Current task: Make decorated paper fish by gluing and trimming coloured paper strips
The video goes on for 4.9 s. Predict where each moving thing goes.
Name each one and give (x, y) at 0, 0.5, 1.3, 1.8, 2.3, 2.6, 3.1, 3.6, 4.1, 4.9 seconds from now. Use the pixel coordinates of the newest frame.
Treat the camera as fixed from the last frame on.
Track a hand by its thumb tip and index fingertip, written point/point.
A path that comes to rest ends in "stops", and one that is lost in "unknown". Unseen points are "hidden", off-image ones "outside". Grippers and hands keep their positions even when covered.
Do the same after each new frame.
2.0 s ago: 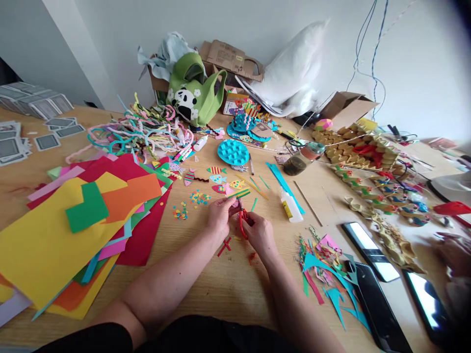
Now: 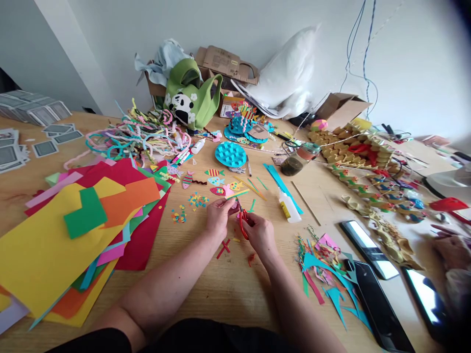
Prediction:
red-handled scissors: (242, 222) (242, 221) (243, 221) (243, 221) (243, 221) (243, 221) (244, 221) (245, 220) (251, 233) (238, 288)
pink paper fish with green and yellow stripes: (233, 203) (233, 202) (235, 203) (235, 204) (235, 204) (234, 204) (235, 204) (235, 205) (227, 198) (241, 209)
longer green paper strip: (241, 194) (241, 194) (244, 195) (244, 196) (244, 196) (244, 196) (245, 196) (246, 202) (247, 208) (247, 208)
left hand: (238, 198)/(236, 201) (238, 198)/(236, 200) (240, 201)/(239, 200) (241, 201)/(239, 201) (241, 201)/(240, 202) (241, 201)/(239, 202) (241, 202)/(240, 202) (241, 201)/(240, 203) (233, 194)/(231, 196) (246, 207)/(242, 209)
right hand: (239, 217)/(241, 225) (237, 216)/(241, 225) (239, 216)/(240, 222) (239, 216)/(241, 223) (240, 216)/(241, 222) (239, 216)/(243, 225) (240, 216)/(244, 224) (242, 215)/(244, 224) (246, 231)/(254, 239) (258, 208)/(257, 215)

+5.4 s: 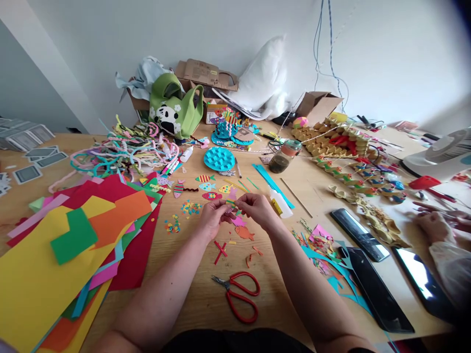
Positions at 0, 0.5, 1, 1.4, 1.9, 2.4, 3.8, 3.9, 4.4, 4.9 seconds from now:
pink paper fish with green and yellow stripes: (230, 208) (222, 197) (225, 198) stops
longer green paper strip: (239, 210) (239, 210) (239, 210) (239, 210) (239, 210) (243, 208) (237, 190) (237, 191) (232, 198) (228, 194)
left hand: (234, 204)/(232, 206) (226, 199)/(223, 200) (228, 200)/(225, 201) (227, 201)/(225, 201) (227, 201)/(224, 200) (226, 200)/(224, 200) (224, 199)/(221, 199) (224, 199)/(222, 199) (229, 201)/(226, 201) (226, 199)/(224, 199)
right hand: (237, 200)/(238, 206) (242, 206)/(238, 206) (253, 198)/(250, 197) (252, 199)/(250, 199) (250, 201)/(248, 201) (252, 201)/(251, 204) (245, 190)/(247, 194) (245, 191)/(246, 195) (236, 197)/(237, 202) (234, 194)/(236, 198)

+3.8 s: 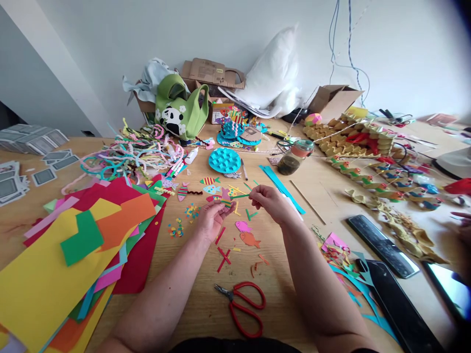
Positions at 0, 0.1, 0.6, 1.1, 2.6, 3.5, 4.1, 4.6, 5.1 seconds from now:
pink paper fish with green and yellow stripes: (227, 205) (228, 205) (231, 207) (229, 207) (227, 207) (227, 207) (226, 208) (218, 204) (218, 204)
longer green paper strip: (241, 196) (240, 197) (235, 205) (230, 200) (227, 203) stops
left hand: (227, 205)/(224, 204) (228, 205)/(225, 205) (232, 207)/(230, 207) (230, 204)/(228, 204) (228, 202)/(227, 205) (228, 204)/(228, 204) (228, 204)/(227, 206) (217, 199)/(217, 201) (217, 199)/(217, 200)
right hand: (250, 195)/(252, 199) (250, 196)/(251, 200) (241, 202)/(242, 207) (238, 199)/(240, 204) (231, 203)/(233, 208) (230, 205)/(233, 209) (229, 204)/(234, 212) (243, 202)/(239, 203) (240, 205)/(234, 204)

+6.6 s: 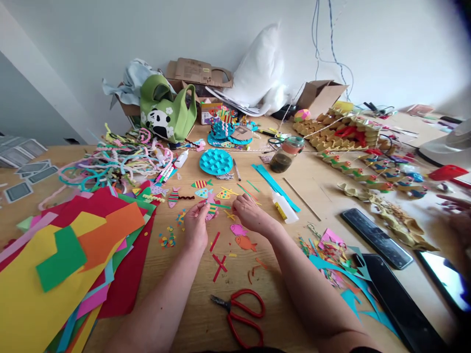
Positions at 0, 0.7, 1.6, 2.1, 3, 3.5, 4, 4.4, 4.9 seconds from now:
pink paper fish with green and yellow stripes: (212, 209) (210, 208) (222, 211) (219, 208) (223, 213) stops
longer green paper strip: (223, 207) (222, 206) (235, 216) (228, 211) (233, 218) stops
left hand: (212, 203)/(210, 205) (211, 203)/(208, 204) (222, 211)/(220, 208) (220, 207)/(217, 207) (224, 211)/(223, 209) stops
right hand: (236, 211)/(234, 213) (234, 212)/(233, 215) (229, 208)/(228, 203) (238, 204)/(240, 208) (230, 211)/(232, 216) stops

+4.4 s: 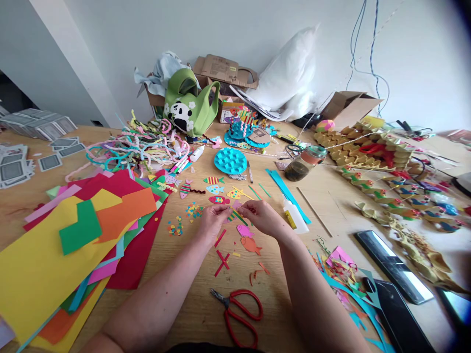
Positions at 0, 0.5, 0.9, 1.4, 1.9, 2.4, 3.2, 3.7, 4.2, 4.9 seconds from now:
longer green paper strip: (243, 219) (243, 220) (238, 216) (236, 215) (236, 213) (236, 213) (238, 216) (247, 227) (244, 221) (241, 217)
right hand: (238, 209)/(244, 220) (237, 212)/(242, 220) (249, 204)/(248, 208) (259, 220)/(255, 218) (261, 220)/(258, 221) (261, 224)/(259, 226) (262, 222)/(264, 225) (248, 217)/(249, 211) (258, 215)/(257, 216) (258, 220)/(251, 219)

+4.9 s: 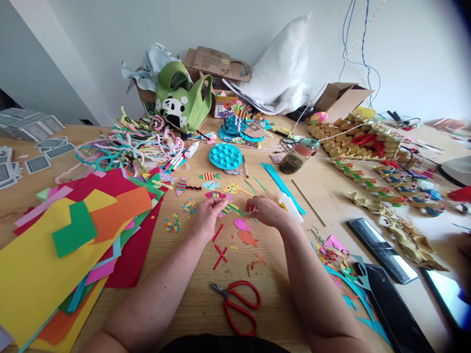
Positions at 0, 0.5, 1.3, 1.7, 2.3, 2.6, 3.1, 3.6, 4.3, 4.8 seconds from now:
short green paper strip: hidden hidden hidden hidden (242, 200) (240, 200) (243, 205) (241, 199) (221, 193) (221, 194)
right hand: (254, 214)/(247, 213) (255, 215)/(250, 214) (259, 213)/(256, 213) (260, 213)/(257, 214) (243, 198)/(245, 203) (241, 197)/(241, 200) (242, 203)/(246, 209) (244, 200)/(246, 204) (227, 194)/(228, 199) (228, 196)/(228, 200)

